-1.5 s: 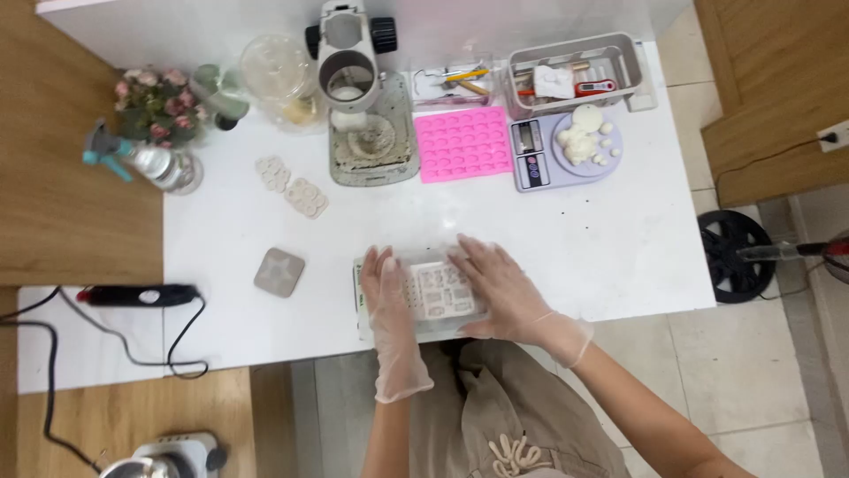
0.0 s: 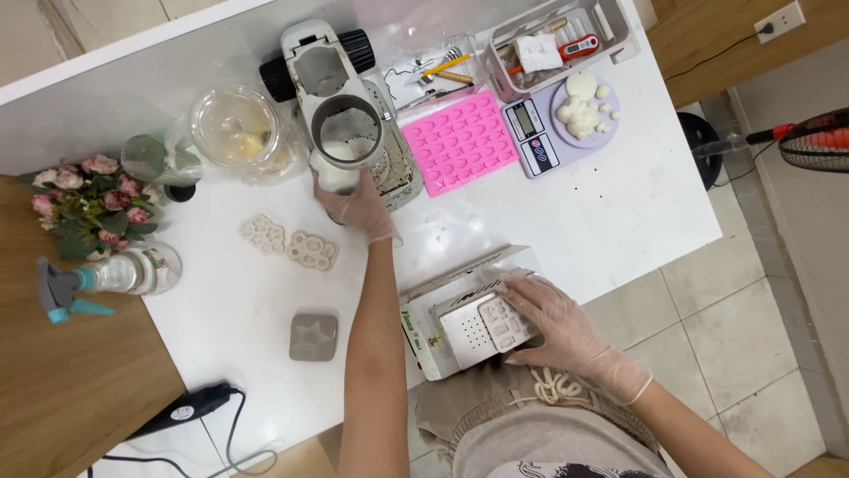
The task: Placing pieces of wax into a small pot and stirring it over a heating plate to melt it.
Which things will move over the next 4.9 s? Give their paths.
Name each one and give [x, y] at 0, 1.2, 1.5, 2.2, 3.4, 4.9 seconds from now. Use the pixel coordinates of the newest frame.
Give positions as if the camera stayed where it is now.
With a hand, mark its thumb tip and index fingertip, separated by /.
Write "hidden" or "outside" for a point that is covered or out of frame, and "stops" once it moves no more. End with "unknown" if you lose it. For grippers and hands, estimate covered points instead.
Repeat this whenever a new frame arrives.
translucent silicone mold filled with white wax: [337, 165] [522, 350] [520, 349] [522, 315] [478, 294] [367, 183]
small square patterned silicone mold: [508, 320] [544, 378] [544, 378] [544, 378] [544, 378] [530, 327]
left hand: [368, 158]/[322, 168] [541, 356]/[497, 321] [540, 357]/[495, 321] [534, 320]/[496, 291] [476, 284]/[447, 274] [398, 198]/[344, 186]
right hand: [504, 357]/[499, 289] [518, 330]/[507, 285] [518, 329]/[506, 283] [539, 285]/[516, 260] [593, 250]/[537, 238] [550, 348]/[536, 292]

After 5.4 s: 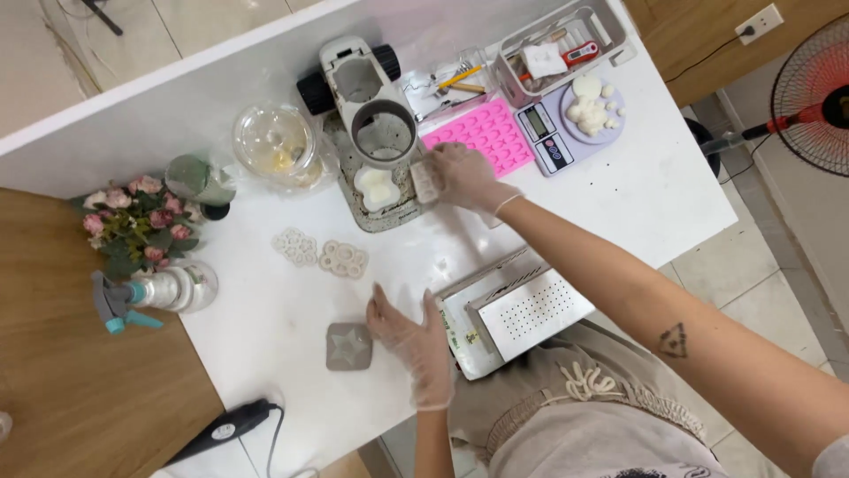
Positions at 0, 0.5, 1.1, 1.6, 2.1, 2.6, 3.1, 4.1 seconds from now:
small square patterned silicone mold: [428, 179] [449, 186] [486, 161] [486, 161] [486, 161] [473, 168] [475, 153] [543, 311]
left hand: [427, 291]/[376, 283] [453, 311]/[399, 306] [534, 321]/[484, 334] [536, 423]/[501, 467] [468, 437]/[422, 465] [463, 427]/[416, 439] [479, 410]/[433, 416] [542, 359]/[479, 326]
right hand: [434, 187]/[425, 155] [446, 211]/[435, 172] [569, 175]/[569, 147] [479, 154]/[484, 105] [379, 207]/[389, 179] [474, 173]/[485, 145] [485, 178]/[489, 133] [645, 151]/[639, 135]

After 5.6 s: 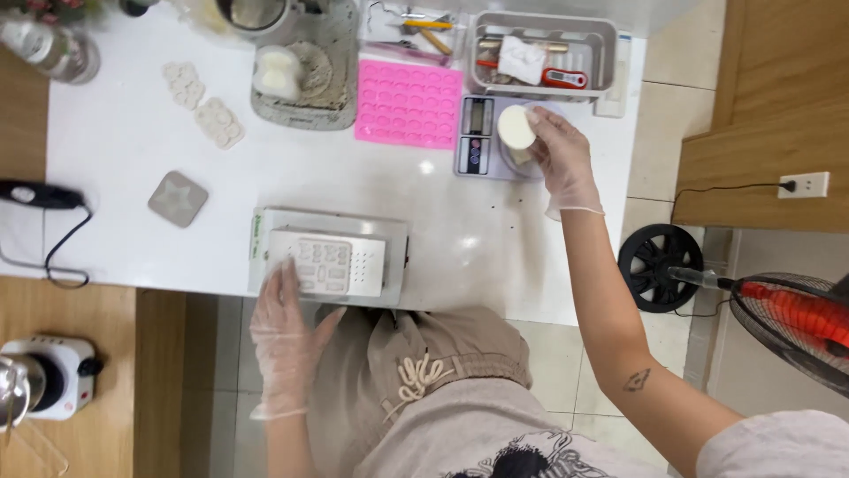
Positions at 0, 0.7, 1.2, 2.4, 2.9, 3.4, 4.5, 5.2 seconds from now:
small square patterned silicone mold: [321, 266] [321, 266] [294, 273] [267, 286] [267, 286] [269, 291] [304, 280] [309, 277]
round white wax disc with a hole: [516, 127] [312, 282] [297, 275] [331, 259] [310, 278] [287, 303] [316, 280] [313, 279]
left hand: [337, 314]/[287, 262] [338, 307]/[290, 239] [324, 301]/[287, 228] [324, 313]/[286, 244] [290, 294]/[304, 274] [310, 299]/[310, 254] [231, 286]/[260, 275] [310, 318]/[295, 239]
right hand: [536, 119]/[534, 111] [330, 278]/[333, 258] [309, 298]/[315, 247] [352, 255]/[351, 251] [336, 291]/[342, 270] [291, 333]/[297, 287] [316, 301]/[321, 246] [324, 309]/[329, 238]

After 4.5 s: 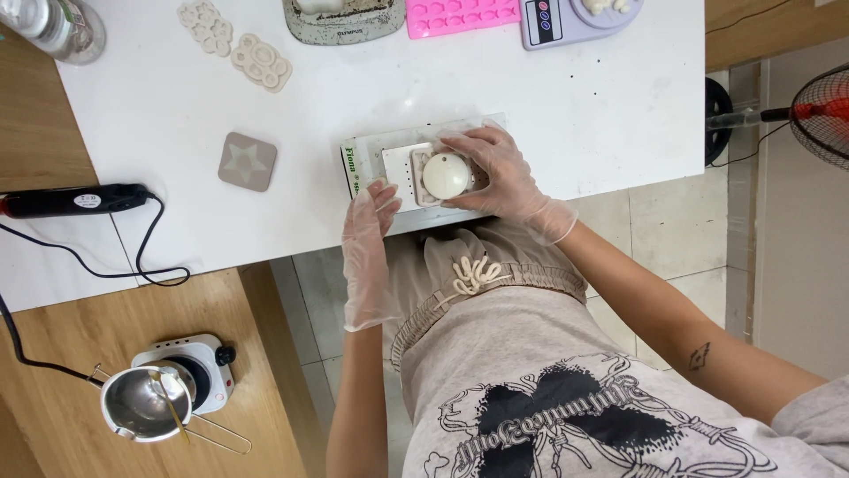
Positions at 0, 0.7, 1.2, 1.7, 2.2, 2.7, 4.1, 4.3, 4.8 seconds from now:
small square patterned silicone mold: [438, 175] [437, 174] [429, 177] [426, 179] [434, 186] [485, 172] [421, 168] stops
round white wax disc with a hole: [446, 175] [439, 177] [434, 177] [432, 179] [437, 186] [484, 170] [423, 169] stops
small steel melting pot with gold spoon: [146, 402] [146, 402] [146, 402] [146, 402] [146, 402] [146, 402] [161, 352] [153, 361] [165, 365]
left hand: [361, 194]/[380, 182] [436, 223]/[411, 136] [445, 213]/[418, 147] [441, 211]/[419, 156] [444, 206]/[396, 154] [432, 220]/[386, 197] [219, 367]/[258, 350] [219, 375]/[256, 363] [228, 373]/[262, 361]
right hand: [440, 203]/[445, 137] [446, 212]/[449, 128] [442, 202]/[439, 145] [443, 201]/[437, 157] [458, 185]/[451, 126] [474, 187]/[462, 145] [252, 346]/[241, 339] [245, 363]/[230, 354] [234, 348]/[227, 339]

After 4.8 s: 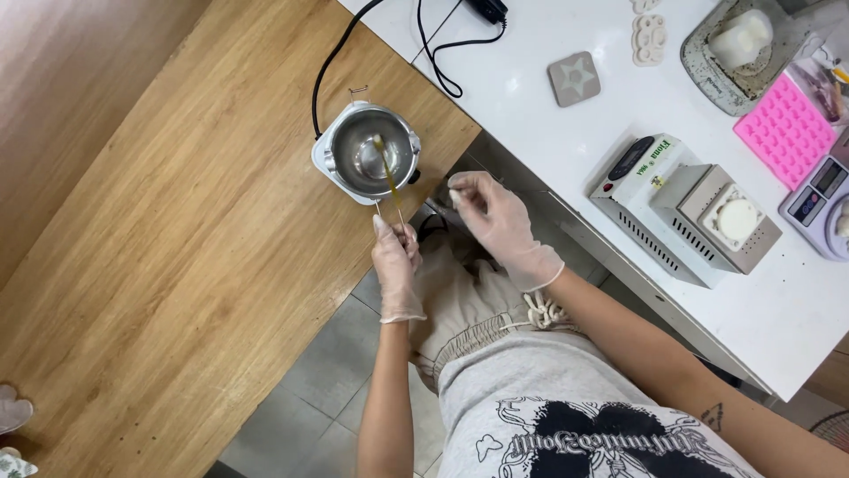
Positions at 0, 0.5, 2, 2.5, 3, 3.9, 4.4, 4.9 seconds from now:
small steel melting pot with gold spoon: [373, 153] [366, 144] [368, 138] [367, 139] [367, 137] [402, 179] stops
left hand: [371, 218]/[413, 237] [372, 215]/[415, 219] [379, 220]/[418, 223] [373, 220]/[411, 223] [371, 223]/[407, 222] [517, 168]/[464, 145] [802, 212]/[796, 171] outside
right hand: [455, 198]/[454, 186] [402, 189]/[412, 162] [423, 164]/[401, 178] [421, 164]/[407, 176] [419, 163]/[408, 174] [556, 206]/[529, 211] outside/[818, 273] outside

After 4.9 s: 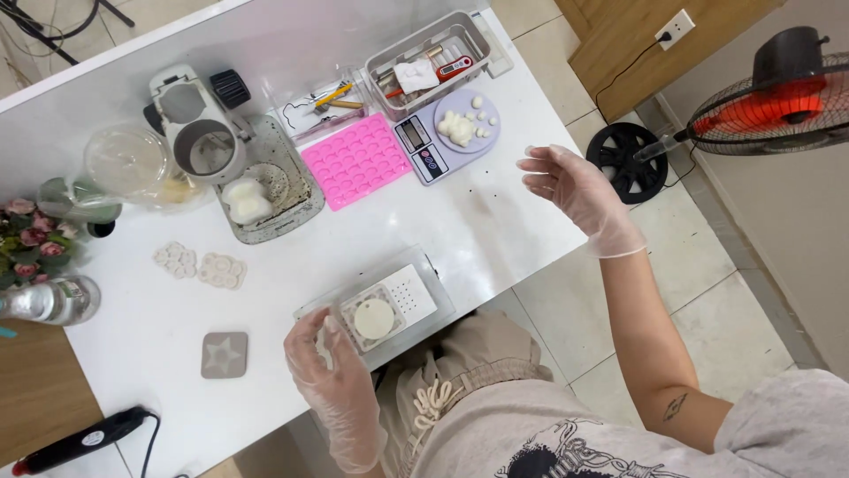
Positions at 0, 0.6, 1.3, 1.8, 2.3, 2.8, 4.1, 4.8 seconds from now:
white wax bear figure: [456, 127] [456, 127] [467, 128] [458, 168] [456, 279] [370, 380] [358, 365] [346, 290]
left hand: [337, 328]/[327, 307] [374, 273]/[358, 254] [376, 281]/[356, 258] [407, 231]/[396, 225] [407, 295]/[425, 266] [354, 376]/[376, 343] [367, 382]/[334, 359] [330, 419]/[313, 396]
right hand: [556, 149]/[533, 154] [460, 143]/[477, 99] [460, 142]/[474, 119] [462, 200]/[448, 163] [466, 324]/[426, 275] [370, 426]/[340, 374] [388, 347]/[379, 337] [363, 304]/[344, 276]

